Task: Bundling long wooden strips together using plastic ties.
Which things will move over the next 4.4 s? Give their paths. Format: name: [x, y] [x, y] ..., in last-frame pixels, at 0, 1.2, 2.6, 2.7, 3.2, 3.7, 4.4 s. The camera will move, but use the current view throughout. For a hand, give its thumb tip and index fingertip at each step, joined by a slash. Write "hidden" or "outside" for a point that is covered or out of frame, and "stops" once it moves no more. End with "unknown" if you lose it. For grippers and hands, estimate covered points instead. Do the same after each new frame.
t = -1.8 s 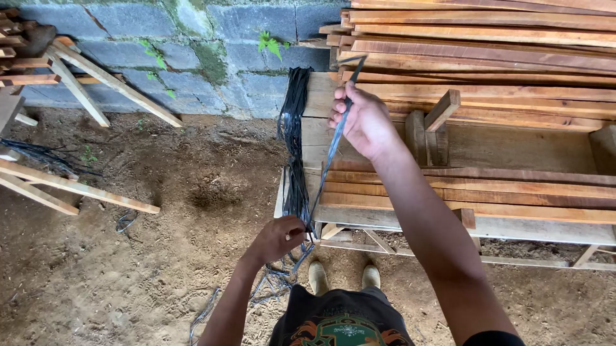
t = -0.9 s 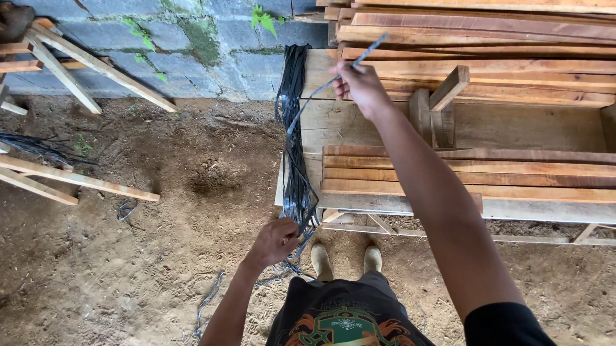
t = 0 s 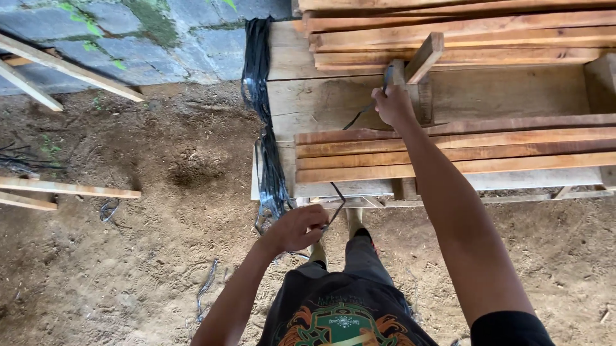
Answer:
black plastic tie strip: [337, 190] [393, 135] [394, 138] [396, 143] [380, 147] stops
left hand: [320, 231]/[315, 232] [390, 99]/[392, 105] [400, 137]/[403, 138] [395, 139]/[399, 145] [380, 130]/[385, 136] [353, 138]/[356, 145] [383, 134]/[389, 151]
right hand: [378, 91]/[378, 99] [395, 150]/[385, 151] [407, 119]/[402, 127] [405, 132]/[405, 133] [396, 141]/[386, 134] [402, 120]/[397, 120] [376, 88]/[374, 100]

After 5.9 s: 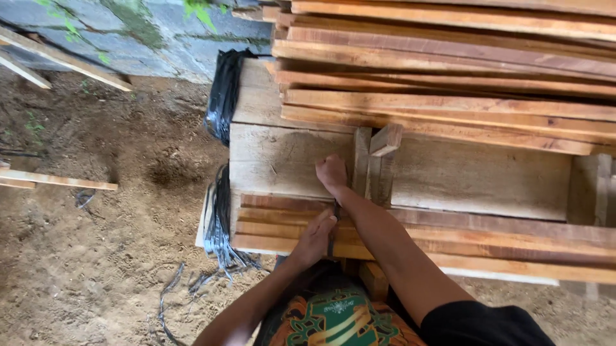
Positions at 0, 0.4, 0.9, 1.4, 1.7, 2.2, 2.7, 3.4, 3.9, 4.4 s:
black plastic tie strip: [336, 213] [332, 221] [327, 218] [329, 199] [329, 202] [332, 210] [331, 211] [325, 220] stops
bundle of long wooden strips: [448, 240] [450, 245] [450, 246] [440, 239] [441, 241] [440, 244] [440, 243] [457, 248] stops
left hand: [330, 215]/[336, 230] [320, 235]/[331, 215] [322, 207]/[330, 222] [322, 201]/[333, 218] [323, 205]/[340, 218] [329, 216]/[340, 218] [327, 217]/[341, 220] [321, 176]/[321, 192] [324, 178]/[330, 190] [326, 187]/[321, 203]
right hand: [320, 164]/[322, 170] [324, 156]/[324, 170] [325, 154]/[327, 169] [316, 162]/[319, 170] [318, 158]/[320, 169] [314, 161]/[318, 173] [320, 151]/[321, 166] [345, 223]/[332, 208] [344, 216]/[328, 201] [344, 218]/[328, 200]

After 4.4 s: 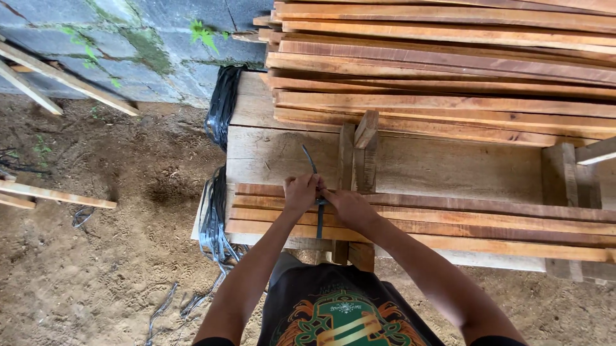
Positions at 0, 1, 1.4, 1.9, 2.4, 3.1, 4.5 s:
left hand: [319, 174]/[315, 190] [328, 190]/[321, 190] [325, 188]/[321, 188] [324, 186]/[322, 187] [319, 194]/[311, 186] [318, 187]/[312, 193] [321, 188]/[317, 190]
right hand: [336, 202]/[321, 187] [327, 155]/[331, 144] [325, 194]/[325, 182] [327, 190]/[321, 178] [322, 188]/[329, 194] [328, 187]/[324, 186] [324, 182]/[328, 185]

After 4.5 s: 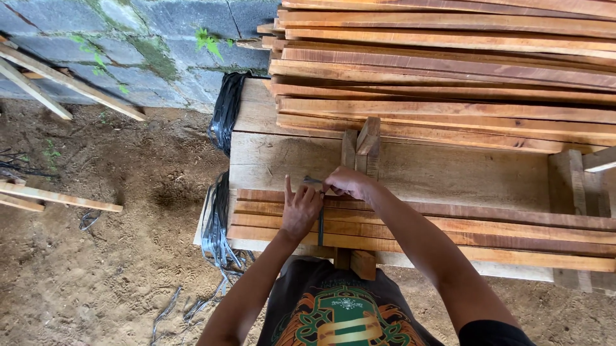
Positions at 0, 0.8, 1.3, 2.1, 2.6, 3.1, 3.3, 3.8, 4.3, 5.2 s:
black plastic tie strip: hidden hidden hidden hidden hidden hidden hidden [226, 258] [207, 212] [402, 242]
bundle of long wooden strips: [443, 231] [443, 231] [443, 231] [431, 229] [433, 218] [434, 213] stops
left hand: [319, 193]/[315, 196] [318, 197]/[315, 206] [320, 208]/[312, 210] [281, 210]/[283, 193] [262, 225]/[266, 218] [223, 232]/[231, 217] [223, 232]/[229, 216] [237, 238]/[240, 220] [233, 235]/[237, 219] [360, 216]/[369, 214]
right hand: [323, 187]/[328, 190] [314, 174]/[318, 176] [321, 172]/[318, 172] [283, 199]/[291, 192] [297, 214]/[300, 203] [222, 257]/[218, 229] [218, 260]/[221, 228] [229, 258]/[228, 236] [258, 235]/[268, 230] [480, 285]/[474, 267]

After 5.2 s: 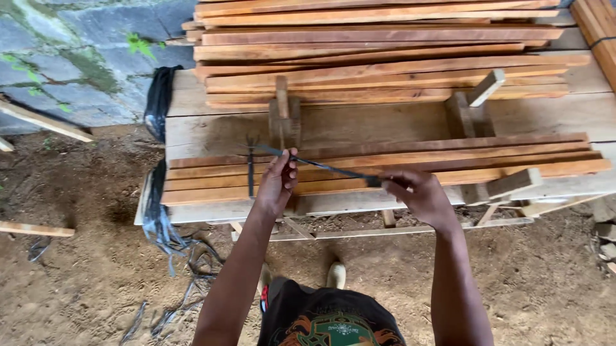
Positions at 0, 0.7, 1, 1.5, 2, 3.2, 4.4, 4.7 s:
black plastic tie strip: [322, 166] [341, 147] [369, 145] [463, 88] [416, 117] [472, 150] [526, 171] [515, 146]
bundle of long wooden strips: [375, 167] [375, 167] [375, 167] [386, 175] [385, 176] [403, 173] stops
left hand: [284, 150]/[295, 150] [357, 152]/[362, 152] [357, 140]/[364, 146] [459, 170]/[448, 140] [455, 188]/[450, 143] [431, 205]/[429, 190] [481, 212]/[491, 198] [491, 193]/[490, 190]
right hand: [387, 188]/[380, 174] [362, 169]/[373, 136] [392, 151]/[389, 144] [482, 93]/[478, 100] [439, 125]/[436, 134] [436, 141]/[434, 143] [532, 150]/[522, 151] [532, 129]/[521, 124]

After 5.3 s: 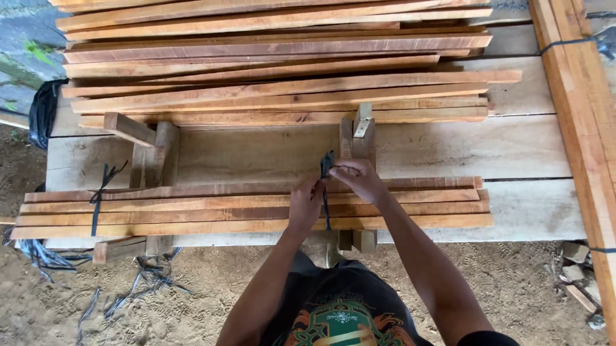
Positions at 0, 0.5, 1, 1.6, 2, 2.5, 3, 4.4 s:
left hand: [321, 181]/[324, 176] [324, 180]/[324, 185] [328, 178]/[327, 188] [321, 171]/[330, 177] [304, 177]/[312, 182] [316, 174]/[319, 191] [314, 175]/[322, 193] [311, 170]/[318, 183]
right hand: [334, 172]/[333, 165] [335, 179]/[328, 172] [337, 178]/[333, 178] [339, 179]/[328, 175] [352, 151]/[350, 151] [321, 141]/[323, 155] [307, 159]/[315, 165] [330, 140]/[334, 146]

